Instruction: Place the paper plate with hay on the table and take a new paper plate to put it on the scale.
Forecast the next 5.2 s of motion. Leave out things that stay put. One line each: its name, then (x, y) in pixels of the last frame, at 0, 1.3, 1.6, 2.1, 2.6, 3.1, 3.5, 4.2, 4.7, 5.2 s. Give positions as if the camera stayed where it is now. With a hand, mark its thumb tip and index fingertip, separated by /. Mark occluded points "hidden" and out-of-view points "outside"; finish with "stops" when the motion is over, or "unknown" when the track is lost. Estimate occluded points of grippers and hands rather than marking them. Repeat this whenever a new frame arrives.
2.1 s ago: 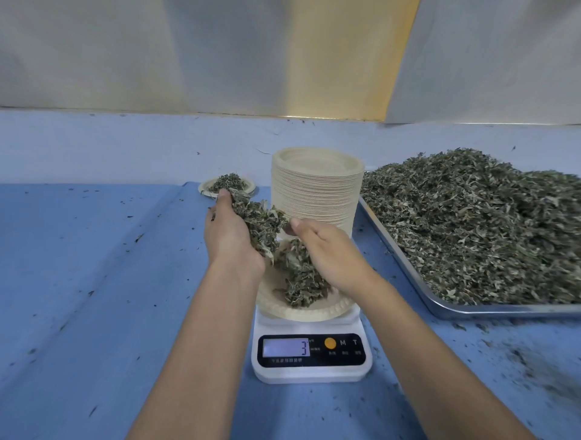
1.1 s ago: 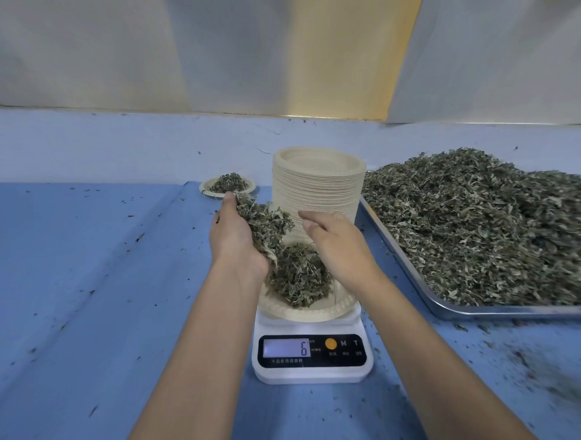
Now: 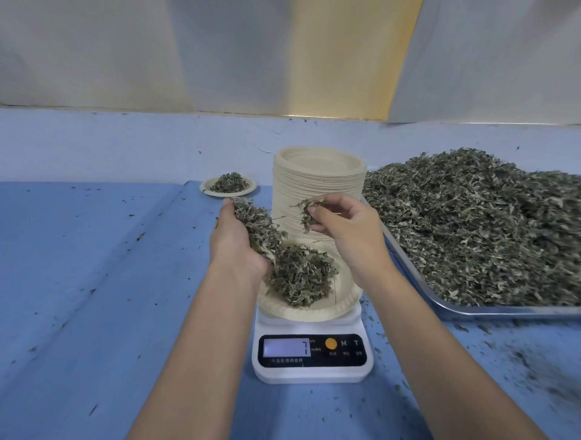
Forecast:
beige paper plate: (308, 282) (308, 282) (308, 282) (308, 282) (308, 282) (308, 282) (308, 282) (296, 273) (211, 244) (206, 228)
handful of hay: (259, 227) (453, 246) hidden hidden hidden hidden hidden hidden hidden hidden
clump of hay: (301, 274) (301, 274) (301, 274) (301, 274) (301, 274) (301, 274) (301, 274) (293, 268) (211, 242) (206, 225)
left hand: (236, 196)/(255, 200) (445, 210)/(430, 221) (453, 193)/(457, 208) (460, 210)/(446, 226) (423, 190)/(445, 196) (310, 197)/(319, 185) (259, 231)/(266, 223) (260, 246)/(264, 234) (169, 242)/(161, 230) (164, 236)/(164, 243)
right hand: (307, 209)/(312, 202) (479, 235)/(459, 220) (471, 227)/(460, 212) (458, 240)/(457, 215) (423, 206)/(427, 191) (353, 219)/(339, 205) (343, 239)/(328, 225) (340, 236)/(325, 220) (265, 219)/(247, 213) (203, 251)/(203, 256)

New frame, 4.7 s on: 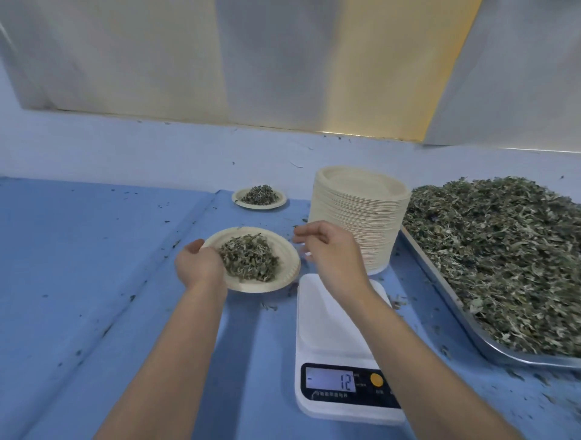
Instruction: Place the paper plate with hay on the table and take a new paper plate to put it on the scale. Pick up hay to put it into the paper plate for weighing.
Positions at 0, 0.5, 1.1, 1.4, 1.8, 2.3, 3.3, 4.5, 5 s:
beige paper plate: (250, 259) (247, 243) (246, 226) stops
beige paper plate: hidden hidden hidden hidden hidden hidden (366, 178) (364, 284) (350, 305)
clump of hay: (248, 257) (245, 240) (246, 225) stops
left hand: (208, 253)/(199, 241) (201, 247)/(199, 253) (200, 245)/(211, 245) (199, 242)/(213, 250) (210, 235)/(218, 238) (276, 199)/(296, 202) (297, 211)/(318, 209) (303, 249)/(301, 267) (299, 264)/(290, 285)
right hand: (307, 240)/(292, 233) (240, 266)/(237, 269) (250, 249)/(253, 252) (251, 250)/(252, 234) (254, 246)/(254, 240) (327, 176)/(317, 167) (361, 186)/(345, 182) (408, 254)/(400, 267) (398, 278)/(429, 297)

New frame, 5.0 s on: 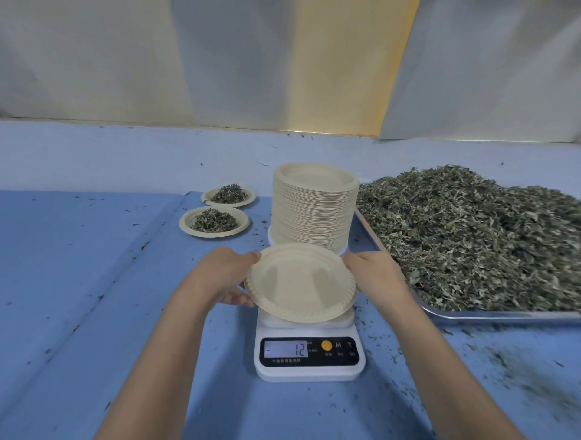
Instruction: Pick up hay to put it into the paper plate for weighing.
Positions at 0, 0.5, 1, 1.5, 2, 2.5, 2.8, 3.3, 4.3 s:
handful of hay: hidden hidden hidden hidden (434, 265) (425, 240) (358, 233) (306, 251) (303, 250)
left hand: (258, 252)/(252, 272) (253, 261)/(250, 282) (285, 228)/(298, 235) (368, 216)/(389, 223) (388, 248)/(402, 251) (381, 244)/(395, 244) (321, 229)/(333, 233) (280, 218)/(295, 229) (266, 230)/(276, 220)
right hand: (347, 258)/(370, 271) (346, 265)/(366, 275) (401, 242)/(399, 226) (409, 282)/(403, 255) (436, 264)/(432, 249) (430, 224)/(435, 213) (357, 223)/(349, 209) (305, 250)/(310, 214) (314, 241)/(313, 227)

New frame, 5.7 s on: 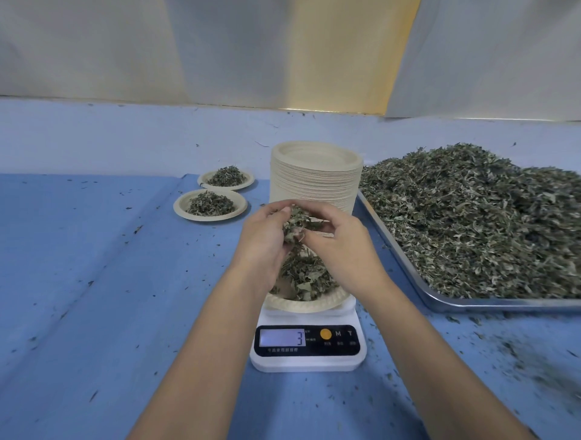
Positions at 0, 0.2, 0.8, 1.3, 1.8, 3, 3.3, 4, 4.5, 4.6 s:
handful of hay: (297, 227) (295, 229) (272, 224) (269, 222) (277, 223) (259, 218) (264, 218) (297, 220) (300, 222) (301, 224)
left hand: (287, 211)/(300, 204) (287, 211)/(304, 205) (256, 207)/(270, 197) (255, 206)/(269, 195) (266, 206)/(282, 197) (248, 205)/(260, 197) (252, 206)/(265, 196) (288, 205)/(307, 200) (265, 201)/(280, 195) (262, 201)/(276, 194)
right hand: (299, 230)/(290, 198) (295, 230)/(295, 214) (314, 220)/(314, 216) (315, 223)/(311, 212) (286, 227)/(291, 200) (307, 215)/(311, 209) (302, 224)/(298, 211) (289, 224)/(293, 207) (305, 216)/(309, 207) (308, 214)/(311, 210)

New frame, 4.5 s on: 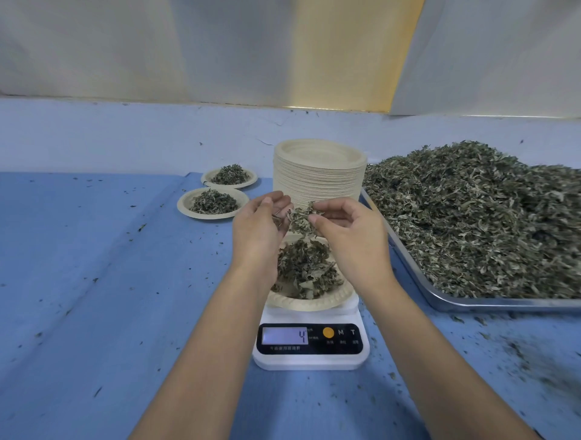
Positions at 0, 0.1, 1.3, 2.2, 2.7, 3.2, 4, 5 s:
handful of hay: (302, 220) (304, 222) (308, 269) stops
small handful of hay: hidden hidden hidden hidden (429, 266) (428, 210) (306, 207) (261, 199)
left hand: (268, 199)/(283, 193) (265, 199)/(279, 192) (286, 196)/(299, 189) (407, 224)/(421, 216) (403, 234)/(417, 225) (387, 220)/(403, 221) (298, 175)/(311, 181) (253, 186)/(262, 180)
right hand: (308, 214)/(312, 205) (310, 212)/(314, 208) (327, 213)/(335, 214) (434, 289)/(417, 266) (440, 267)/(416, 250) (430, 212)/(434, 193) (301, 215)/(281, 189) (292, 236)/(282, 228)

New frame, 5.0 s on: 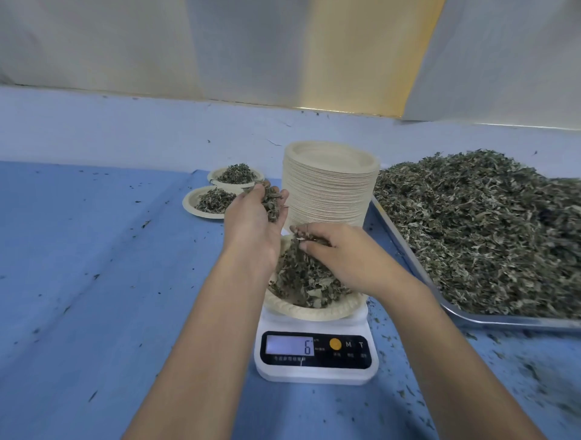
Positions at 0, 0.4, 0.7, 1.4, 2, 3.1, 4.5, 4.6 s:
small handful of hay: (271, 201) (274, 202) (290, 210) (300, 214) (279, 210) (348, 214) hidden hidden
left hand: (262, 188)/(272, 181) (265, 188)/(274, 183) (284, 192)/(296, 188) (301, 191)/(314, 187) (276, 192)/(284, 193) (342, 197)/(354, 197) (454, 239)/(471, 228) (450, 233)/(467, 220)
right hand: (300, 241)/(291, 232) (313, 209)/(319, 236) (323, 194)/(327, 223) (309, 211)/(297, 205) (308, 224)/(299, 206) (371, 198)/(355, 191) (482, 238)/(479, 216) (479, 240)/(476, 215)

